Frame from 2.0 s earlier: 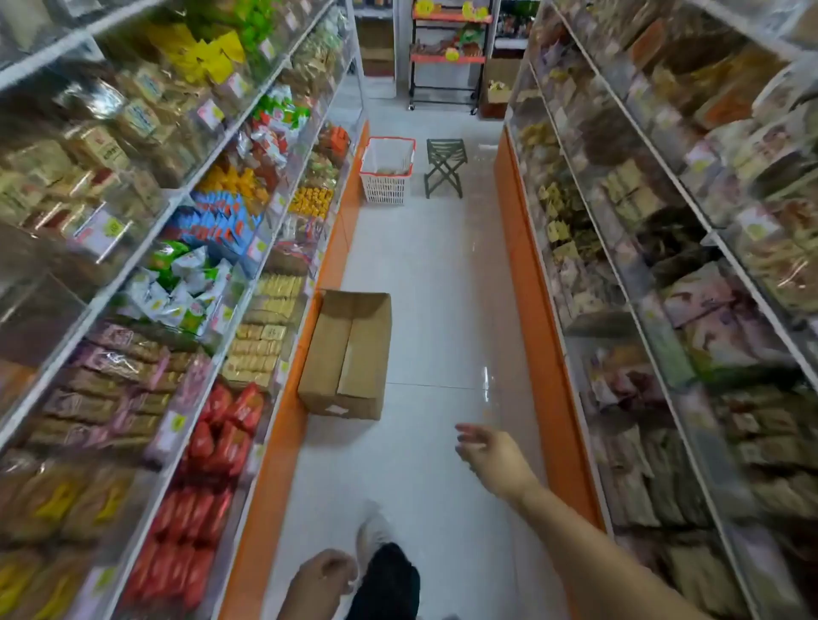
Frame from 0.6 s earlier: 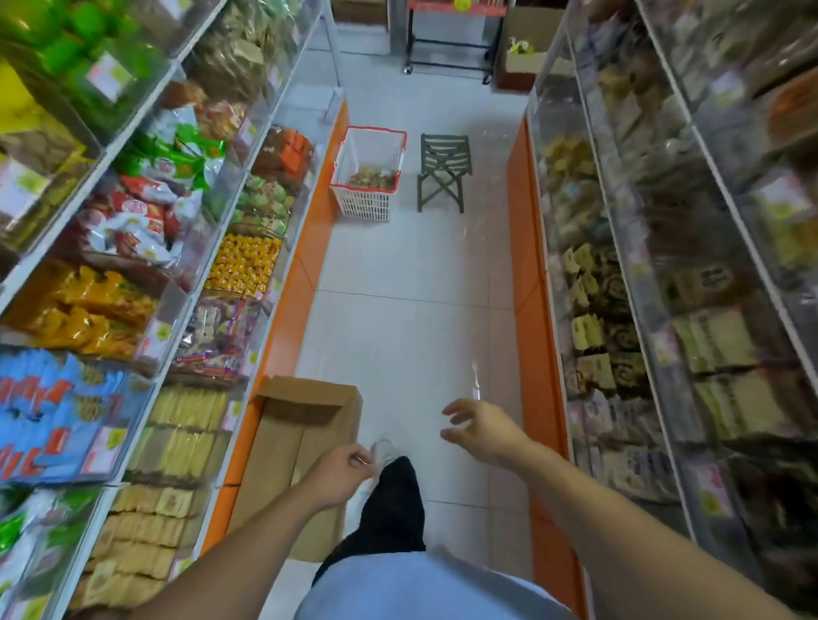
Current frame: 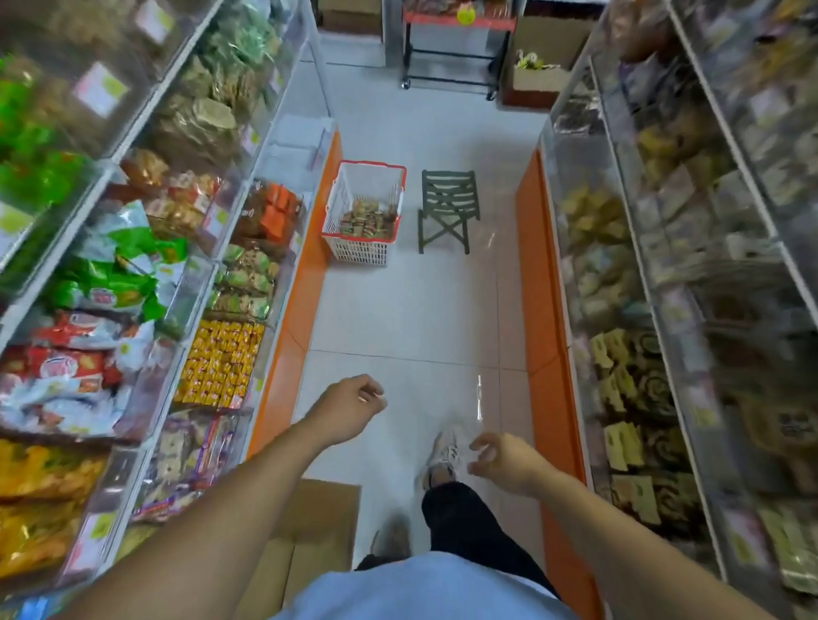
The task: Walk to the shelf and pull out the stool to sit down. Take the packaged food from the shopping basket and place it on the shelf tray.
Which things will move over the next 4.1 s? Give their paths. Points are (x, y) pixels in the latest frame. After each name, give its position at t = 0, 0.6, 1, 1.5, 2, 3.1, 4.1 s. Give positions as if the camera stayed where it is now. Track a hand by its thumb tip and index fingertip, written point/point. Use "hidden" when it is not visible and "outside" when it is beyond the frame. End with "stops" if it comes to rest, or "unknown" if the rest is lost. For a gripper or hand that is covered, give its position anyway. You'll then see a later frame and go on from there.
left hand: (384, 398)/(381, 397) (384, 292)/(381, 296) (368, 189)/(366, 191) (401, 117)/(402, 116) (392, 110)/(392, 119) (379, 210)/(381, 210) (373, 214)/(367, 208)
right hand: (465, 469)/(473, 451) (445, 254)/(446, 252) (419, 162)/(421, 165) (460, 114)/(458, 121) (419, 69)/(414, 76) (382, 189)/(383, 190) (362, 214)/(357, 217)

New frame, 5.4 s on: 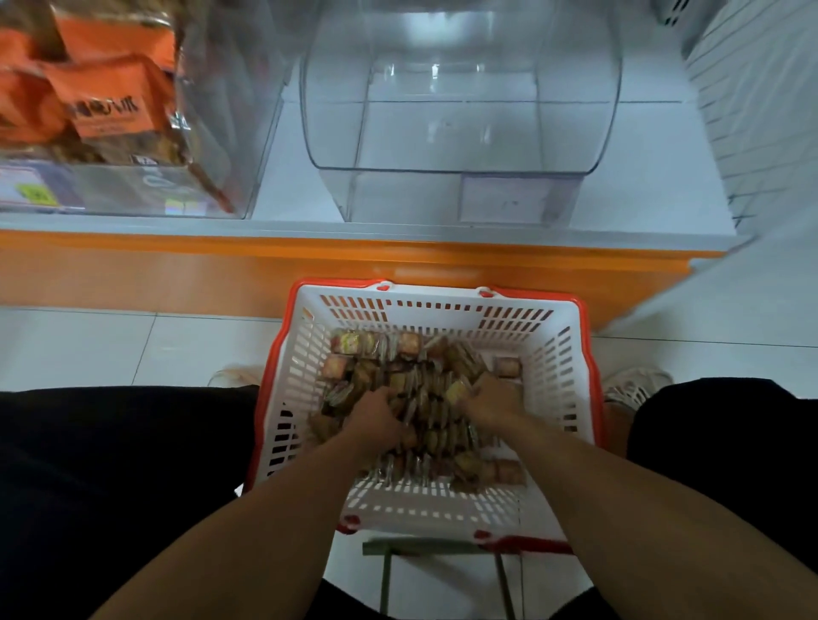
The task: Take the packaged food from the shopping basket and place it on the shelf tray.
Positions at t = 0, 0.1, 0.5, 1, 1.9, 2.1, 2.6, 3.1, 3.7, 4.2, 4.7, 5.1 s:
bunch of small wrapped snacks: hidden hidden hidden hidden (476, 316) (450, 54) (411, 86) (419, 88) (387, 62) (387, 62) (383, 57) (381, 42)
bunch of small wrapped snacks: hidden hidden hidden hidden (379, 318) (348, 157) (406, 135) (400, 141) (408, 141) (405, 139) (408, 136) (402, 133)
left hand: (406, 426)/(399, 400) (411, 429)/(394, 393) (426, 424)/(424, 382) (414, 426)/(418, 394) (398, 292)/(409, 281) (355, 120)/(368, 114) (406, 73)/(407, 81) (402, 83)/(403, 90) (409, 85)/(407, 85) (406, 83)/(402, 81) (408, 77)/(403, 78) (405, 64)/(398, 66)
right hand: (461, 402)/(473, 407) (459, 414)/(470, 424) (427, 410)/(432, 381) (425, 400)/(436, 376) (481, 324)/(461, 304) (468, 66)/(467, 3) (413, 112)/(400, 68) (413, 127)/(419, 80) (381, 91)/(394, 48) (385, 83)/(405, 48) (375, 53)/(408, 42) (399, 9)/(397, 7)

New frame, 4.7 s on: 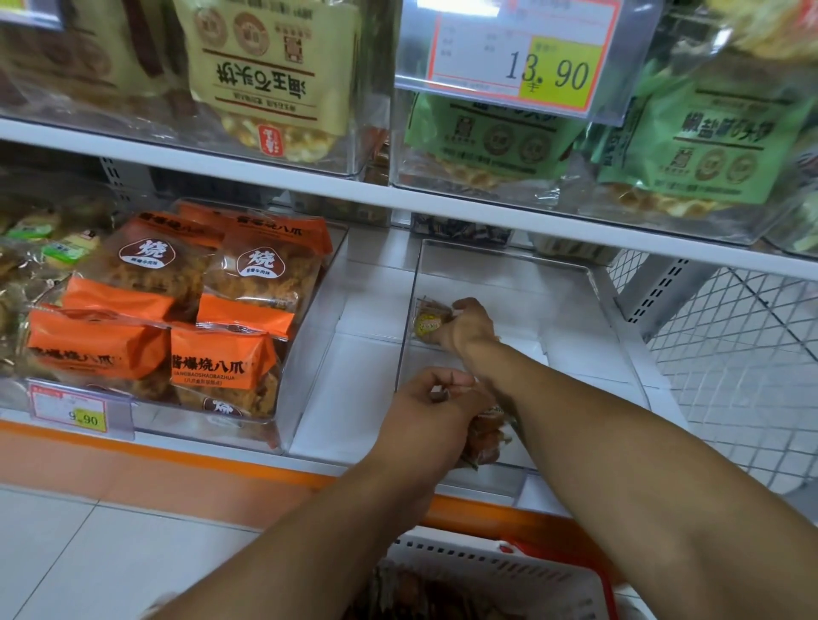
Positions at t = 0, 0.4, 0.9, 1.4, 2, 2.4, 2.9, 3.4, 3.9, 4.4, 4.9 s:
bunch of small wrapped snacks: (483, 436) (478, 432) (478, 432) (478, 432) (478, 432) (480, 431) (480, 430) (478, 433) (474, 424) (489, 395) (482, 405)
left hand: (489, 392)/(480, 385) (488, 382)/(477, 376) (487, 384)/(479, 376) (488, 388)/(477, 377) (488, 387)/(479, 378) (489, 393)/(478, 383) (486, 390)/(481, 380) (486, 389)/(478, 380) (488, 386)/(474, 361) (495, 423)/(488, 337) (467, 432)/(493, 345)
right hand: (424, 317)/(450, 312) (451, 297)/(449, 294) (440, 296)/(432, 289) (441, 307)/(447, 297) (456, 308)/(450, 302) (459, 332)/(476, 306) (447, 357)/(442, 346) (434, 336)/(450, 322) (472, 360)/(458, 379) (504, 402)/(480, 392) (495, 438)/(462, 408)

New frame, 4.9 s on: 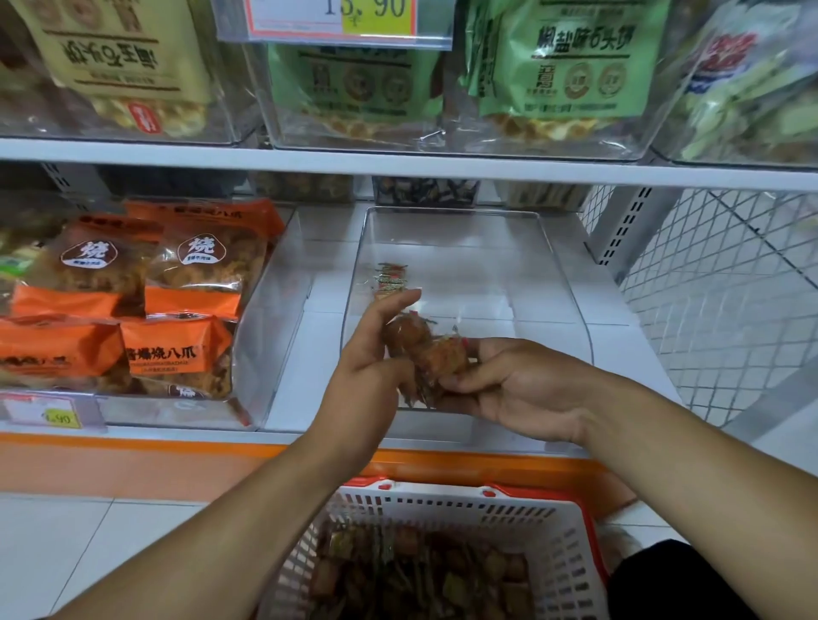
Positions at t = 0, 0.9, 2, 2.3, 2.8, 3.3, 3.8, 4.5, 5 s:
bunch of small wrapped snacks: (424, 357) (441, 357) (389, 320) (386, 323) (387, 324) (390, 323) (388, 322) (394, 321) (397, 323)
left hand: (409, 383)/(427, 298) (420, 339)/(409, 294) (426, 426)/(415, 353) (427, 425)/(419, 358) (426, 428)/(421, 361) (426, 434)/(420, 366) (426, 434)/(421, 367) (429, 436)/(427, 371) (427, 436)/(427, 371)
right hand: (440, 386)/(409, 363) (444, 405)/(413, 334) (382, 332)/(396, 300) (384, 340)/(385, 331) (388, 345)/(401, 306) (385, 342)/(402, 299) (370, 348)/(395, 302) (368, 308)/(418, 298) (370, 307)/(375, 332)

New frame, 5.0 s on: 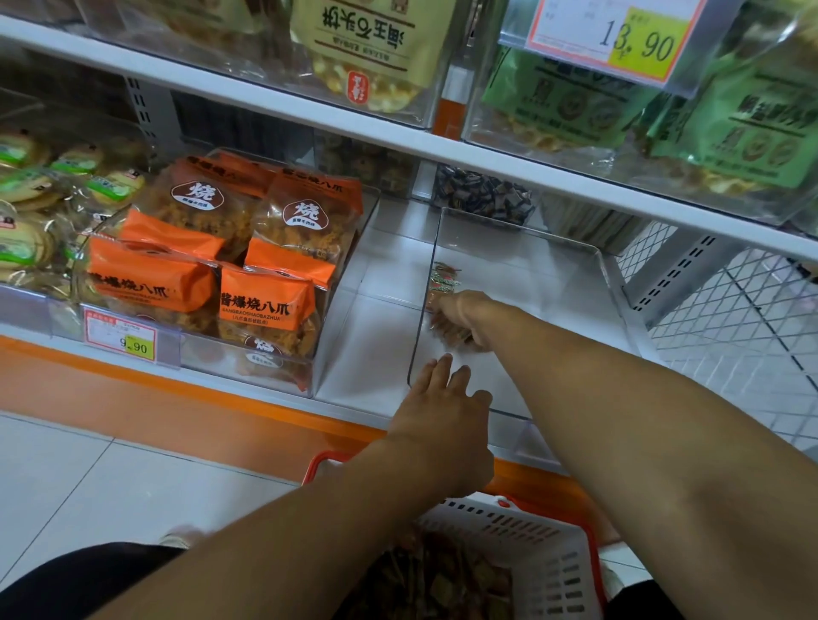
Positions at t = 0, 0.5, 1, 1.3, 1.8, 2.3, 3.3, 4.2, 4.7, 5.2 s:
bunch of small wrapped snacks: (449, 323) (440, 319) (441, 321) (438, 318) stops
bunch of small wrapped snacks: hidden hidden hidden hidden hidden hidden hidden (432, 585) (554, 440) (500, 434)
bunch of small wrapped snacks: hidden hidden hidden hidden hidden hidden hidden (385, 609) (454, 487) (465, 475)
left hand: (487, 435)/(490, 375) (486, 437)/(489, 376) (487, 437)/(492, 378) (486, 440)/(493, 379) (487, 443)/(493, 381) (461, 445)/(482, 408) outside (400, 616)/(395, 600) (477, 488)/(455, 456) (490, 420)/(467, 426)
right hand: (430, 303)/(430, 328) (446, 333)/(438, 328) (444, 331)/(450, 279) (453, 316)/(456, 288) (448, 319)/(468, 284) (546, 359)/(545, 352) outside (445, 604)/(427, 583) (557, 463)/(542, 418) (514, 449)/(507, 408)

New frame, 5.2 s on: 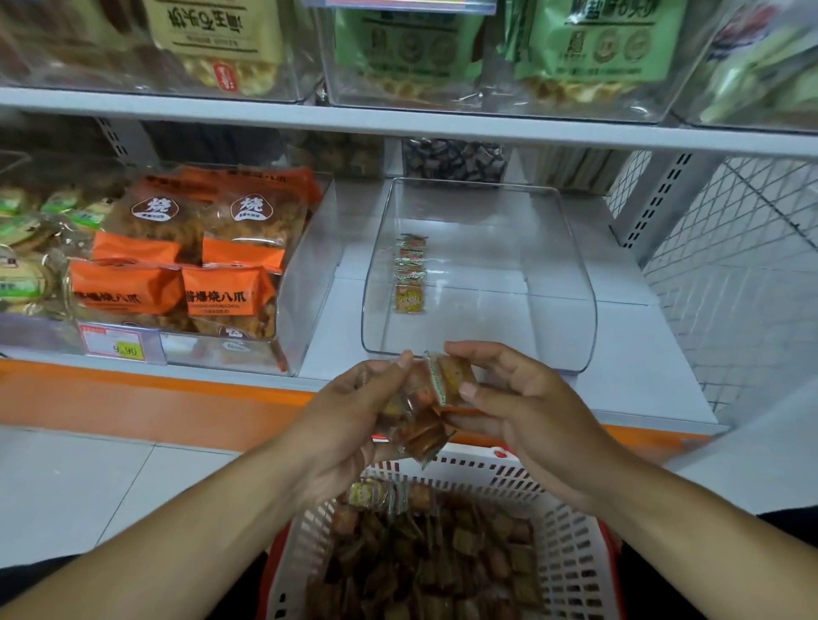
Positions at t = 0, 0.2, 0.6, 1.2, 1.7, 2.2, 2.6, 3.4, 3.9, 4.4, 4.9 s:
bunch of small wrapped snacks: (449, 380) (462, 393) (448, 397) (419, 314) (411, 309) (400, 301) stops
bunch of small wrapped snacks: (409, 418) (409, 418) (403, 419) (373, 354) (378, 358) (405, 357) (443, 344) (444, 378) (443, 391) (423, 350) (431, 337)
left hand: (418, 363)/(417, 376) (429, 374)/(427, 373) (436, 361)/(429, 373) (386, 295)/(387, 308) (364, 299)/(376, 317) (388, 316)/(409, 315) (438, 369)/(433, 324) (430, 344)/(471, 366) (439, 445)/(436, 347) (401, 339)/(413, 313) (432, 358)/(429, 307)
right hand: (456, 389)/(443, 352) (458, 407)/(445, 352) (443, 419)/(435, 377) (407, 329)/(416, 310) (408, 330)/(426, 277) (387, 350)/(398, 327) (453, 348)/(451, 328) (455, 376)/(451, 342) (443, 397)/(441, 378) (437, 380)/(429, 357) (444, 331)/(443, 354)

